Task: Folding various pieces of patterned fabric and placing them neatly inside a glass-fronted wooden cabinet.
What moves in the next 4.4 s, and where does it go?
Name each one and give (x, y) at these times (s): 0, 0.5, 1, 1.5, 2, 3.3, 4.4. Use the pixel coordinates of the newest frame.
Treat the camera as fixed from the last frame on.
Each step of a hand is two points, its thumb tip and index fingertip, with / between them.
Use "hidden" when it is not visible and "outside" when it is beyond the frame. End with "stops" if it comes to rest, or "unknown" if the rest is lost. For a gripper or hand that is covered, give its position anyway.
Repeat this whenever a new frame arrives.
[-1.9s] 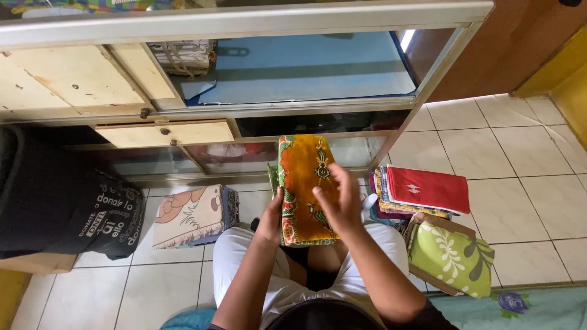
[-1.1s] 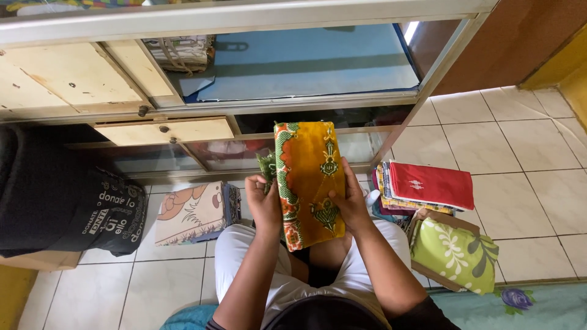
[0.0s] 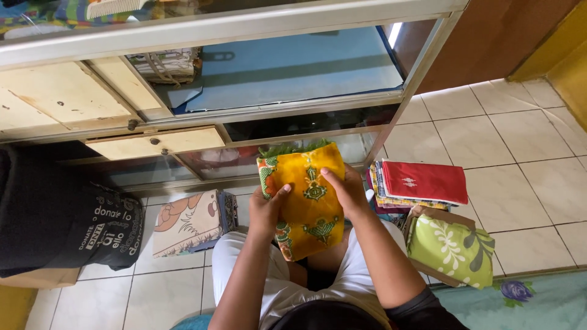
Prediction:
folded yellow and green patterned cloth bundle: (305, 199) (294, 187) (292, 177) (278, 166) (258, 120) (226, 71) (221, 71)
left hand: (295, 184)/(285, 187) (276, 176)/(255, 159) (274, 186)/(270, 170) (273, 192)/(264, 169) (245, 156)/(231, 139) (223, 100)/(213, 86) (223, 104)/(220, 87)
right hand: (315, 167)/(320, 174) (308, 196)/(308, 181) (313, 179)/(319, 176) (291, 195)/(300, 167) (275, 133)/(283, 127) (252, 94)/(253, 81) (236, 101)/(227, 83)

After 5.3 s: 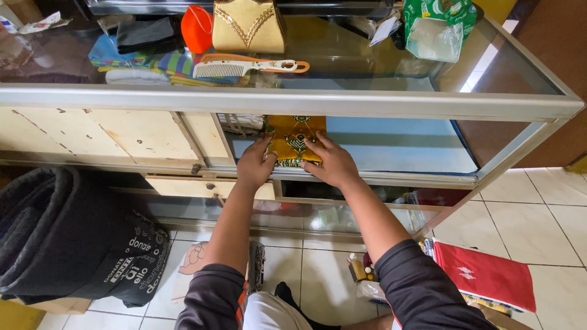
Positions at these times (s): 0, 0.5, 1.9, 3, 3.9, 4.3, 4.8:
folded cream cartoon-print cloth bundle: (190, 266) (190, 266) (190, 266) (190, 266) (197, 267) (205, 264) (201, 263)
left hand: (275, 152)/(270, 137) (277, 151)/(270, 137) (281, 155)/(270, 139) (200, 275)/(196, 259) (255, 273)/(230, 259) (256, 275)/(235, 258) (245, 273)/(233, 260)
right hand: (303, 163)/(304, 139) (304, 165)/(304, 136) (308, 153)/(319, 132) (270, 223)/(267, 209) (247, 259)/(257, 248) (249, 258)/(262, 248) (248, 248)/(254, 248)

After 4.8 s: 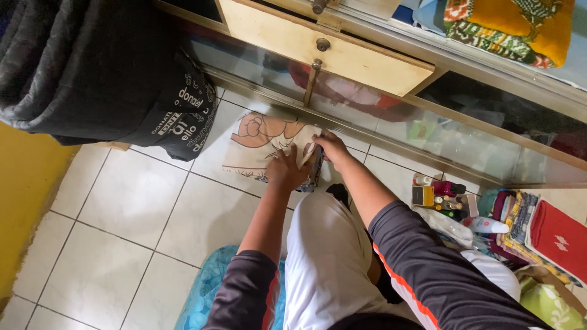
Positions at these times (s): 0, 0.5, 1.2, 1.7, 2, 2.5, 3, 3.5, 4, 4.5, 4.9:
folded cream cartoon-print cloth bundle: (271, 148) (269, 147) (268, 165) (408, 239) (503, 288) outside hidden outside outside outside outside
left hand: (308, 165)/(293, 145) (310, 171)/(292, 146) (282, 162)/(279, 150) (320, 180)/(335, 160) (369, 201)/(386, 183) (472, 257)/(452, 221) outside/(548, 93) (486, 160)/(456, 111) (570, 26)/outside outside outside
right hand: (312, 136)/(316, 137) (296, 146)/(308, 136) (301, 160)/(302, 150) (377, 252)/(368, 248) (482, 226)/(475, 191) (511, 256)/(513, 220) outside (539, 154)/(553, 115) outside outside outside

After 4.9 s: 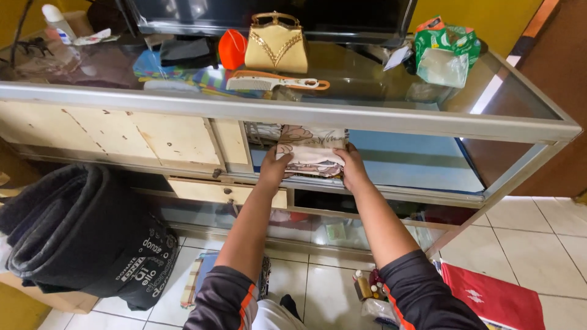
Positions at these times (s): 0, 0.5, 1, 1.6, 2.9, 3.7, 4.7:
left hand: (290, 153)/(275, 149) (289, 154)/(275, 148) (289, 151)/(274, 148) (290, 150)/(274, 148) (291, 145)/(284, 136) (286, 151)/(281, 139) (277, 151)/(280, 148)
right hand: (332, 147)/(340, 140) (319, 152)/(332, 131) (326, 144)/(333, 138) (312, 168)/(329, 128) (324, 158)/(335, 131) (329, 150)/(327, 140) (333, 152)/(322, 143)

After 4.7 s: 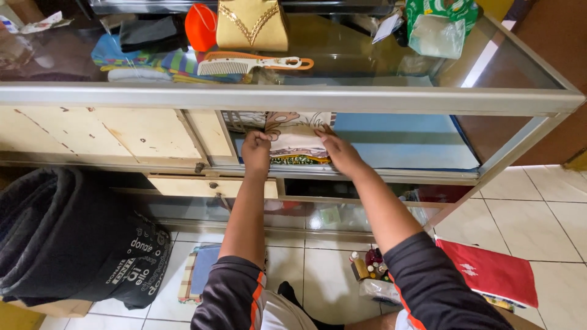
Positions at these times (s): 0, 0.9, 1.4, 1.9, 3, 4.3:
folded cream cartoon-print cloth bundle: (299, 133) (299, 132) (300, 131) (305, 145) stops
folded blue towel: (206, 269) (206, 269) (206, 269) (206, 269) (218, 274) (219, 265)
left hand: (264, 141)/(266, 138) (299, 139)/(290, 126) (295, 146)/(285, 132) (290, 175)/(279, 155) (233, 304)/(218, 278) (220, 289)/(218, 272)
right hand: (324, 139)/(312, 130) (307, 162)/(313, 133) (309, 158)/(312, 133) (314, 158)/(315, 136) (246, 289)/(246, 274) (244, 272)/(240, 265)

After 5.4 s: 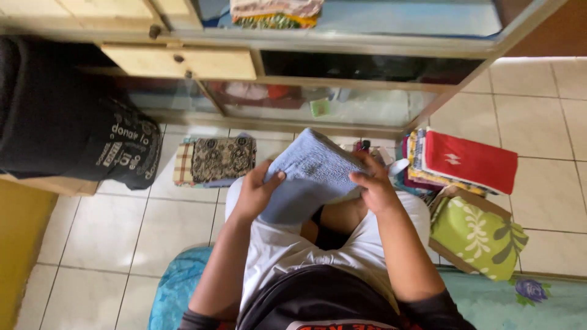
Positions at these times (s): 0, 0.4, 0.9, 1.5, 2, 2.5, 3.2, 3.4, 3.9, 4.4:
folded blue towel: (310, 174) (368, 182) (383, 184) (394, 177) (377, 159) (366, 139) (368, 120) (382, 83) (357, 143) (336, 116)
left hand: (288, 172)/(287, 168) (336, 173)/(339, 171) (379, 187)/(374, 175) (374, 176)/(372, 162) (358, 156)/(357, 147) (328, 138)/(332, 126) (323, 121)/(324, 126) (313, 108)/(323, 100) (323, 137)/(317, 113) (318, 124)/(292, 78)
right hand: (347, 175)/(350, 156) (385, 172)/(385, 158) (404, 173)/(399, 170) (410, 174)/(406, 154) (396, 155)/(393, 137) (395, 139)/(391, 121) (387, 120)/(391, 100) (392, 123)/(412, 89) (387, 126)/(380, 112) (348, 117)/(371, 75)

